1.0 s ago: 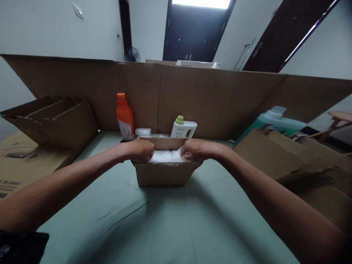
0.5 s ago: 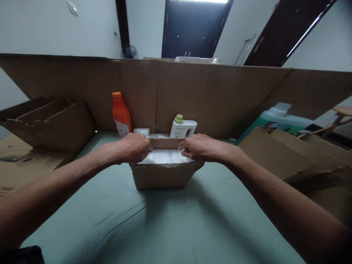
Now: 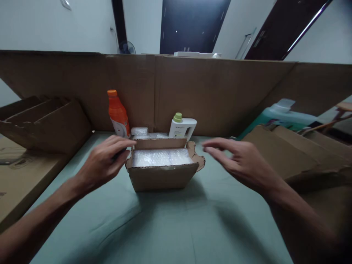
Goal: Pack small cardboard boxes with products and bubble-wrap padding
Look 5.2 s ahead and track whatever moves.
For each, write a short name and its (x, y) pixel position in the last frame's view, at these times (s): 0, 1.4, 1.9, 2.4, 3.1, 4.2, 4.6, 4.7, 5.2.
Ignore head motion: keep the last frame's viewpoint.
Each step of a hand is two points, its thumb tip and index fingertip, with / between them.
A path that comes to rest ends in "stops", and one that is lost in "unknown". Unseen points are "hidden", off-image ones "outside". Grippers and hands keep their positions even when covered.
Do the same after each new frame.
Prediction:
small cardboard box with bubble-wrapped contents: (163, 170) (134, 203) hidden hidden outside (43, 144) stops
small cardboard box with white product carton: (272, 153) (272, 153) (272, 153) (272, 153) (272, 153) (272, 153) (272, 153) (272, 153) (276, 166)
folded bubble wrap padding: (162, 158) (136, 195) hidden hidden hidden hidden hidden hidden hidden
right hand: (206, 151)/(201, 152) (154, 214)/(157, 200) (108, 197)/(112, 174) (121, 198)/(118, 186) (121, 199)/(117, 188) (118, 212)/(114, 204) (130, 224)/(130, 216) (200, 189)/(200, 180) (275, 155)/(276, 162)

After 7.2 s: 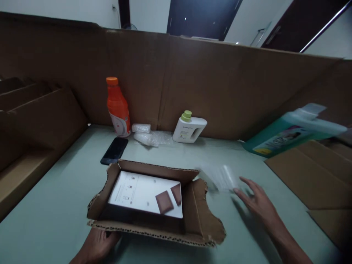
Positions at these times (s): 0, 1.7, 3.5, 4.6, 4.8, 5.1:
small cardboard box with white product carton: (154, 205) (165, 169) (165, 169) (166, 172) (162, 168) (163, 170)
bubble wrap strip: (221, 177) (224, 208) outside (161, 232) (161, 232) (154, 237)
left hand: (123, 222)/(125, 207) outside outside (135, 188)/(131, 162) (133, 195)/(129, 167) (99, 226)/(99, 221)
right hand: (234, 185)/(236, 178) (232, 226)/(230, 206) outside (185, 191)/(185, 177) (188, 193)/(186, 179) (202, 232)/(201, 231)

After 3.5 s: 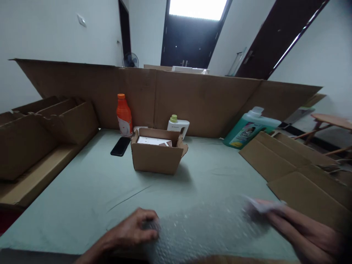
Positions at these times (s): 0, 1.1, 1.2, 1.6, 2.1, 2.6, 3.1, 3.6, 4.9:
bubble wrap strip: (206, 227) (157, 192) (157, 192) (152, 195) (158, 243) (156, 215) (156, 213) (154, 209) (156, 212)
left hand: (155, 234)/(154, 232) (139, 163)/(135, 148) (137, 167)/(134, 151) (113, 192)/(112, 191) (152, 181)/(158, 178) (141, 257)/(148, 216) (147, 218)/(149, 193) (145, 222)/(150, 204) (148, 209)/(142, 188)
right hand: (261, 210)/(247, 205) (173, 166)/(173, 159) (175, 167)/(174, 160) (185, 193)/(185, 194) outside (176, 263)/(168, 221) (171, 242)/(160, 233) (167, 228)/(161, 218) (163, 214)/(160, 206)

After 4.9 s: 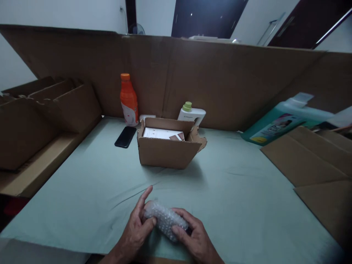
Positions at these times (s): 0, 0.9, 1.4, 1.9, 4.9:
small cardboard box with white product carton: (168, 146) (168, 144) (168, 141) (180, 144) hidden
bubble wrap strip: (165, 219) (190, 137) (188, 135) (193, 137) hidden
left hand: (156, 215)/(149, 187) (147, 146)/(153, 137) (141, 153)/(138, 134) (157, 160)/(149, 136) unknown
right hand: (174, 223)/(169, 210) (189, 135)/(187, 135) (205, 131)/(202, 131) (192, 159)/(196, 160) (220, 169)/(220, 160)

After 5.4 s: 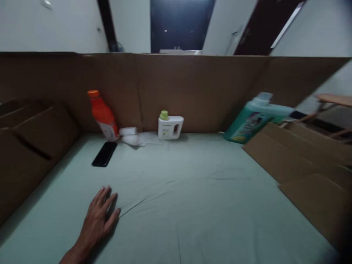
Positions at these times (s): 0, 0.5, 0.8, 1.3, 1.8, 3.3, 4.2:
small cardboard box with red snack packets: (322, 205) (186, 187) (160, 183) (161, 160) (172, 161) (158, 158) (158, 158)
bubble wrap strip: (128, 131) (128, 131) (128, 131) (128, 131) (132, 131) (137, 219) (149, 217)
left hand: (116, 209)/(116, 196) (139, 226)/(129, 193) (123, 229)/(114, 196) (135, 186)/(135, 162) (132, 133)/(132, 128) (119, 223)/(122, 216) (108, 228)/(111, 201)

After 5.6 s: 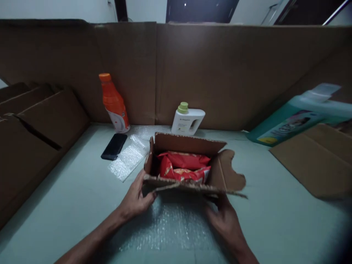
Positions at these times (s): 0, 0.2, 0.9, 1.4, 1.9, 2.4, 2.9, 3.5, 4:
small cardboard box with red snack packets: (187, 169) (183, 160) (177, 160) (167, 155) stops
bubble wrap strip: (165, 229) (165, 229) (165, 229) (170, 236) outside outside outside (155, 255) (156, 251)
left hand: (154, 190)/(155, 171) (144, 188)/(141, 165) (152, 179)/(146, 155) (115, 229)/(117, 223) (150, 199)/(158, 182) outside outside/(149, 260) outside outside/(153, 244)
right hand: (203, 198)/(204, 189) (215, 204)/(213, 189) (194, 179)/(194, 169) (216, 235)/(217, 234) outside outside outside outside outside/(161, 261)

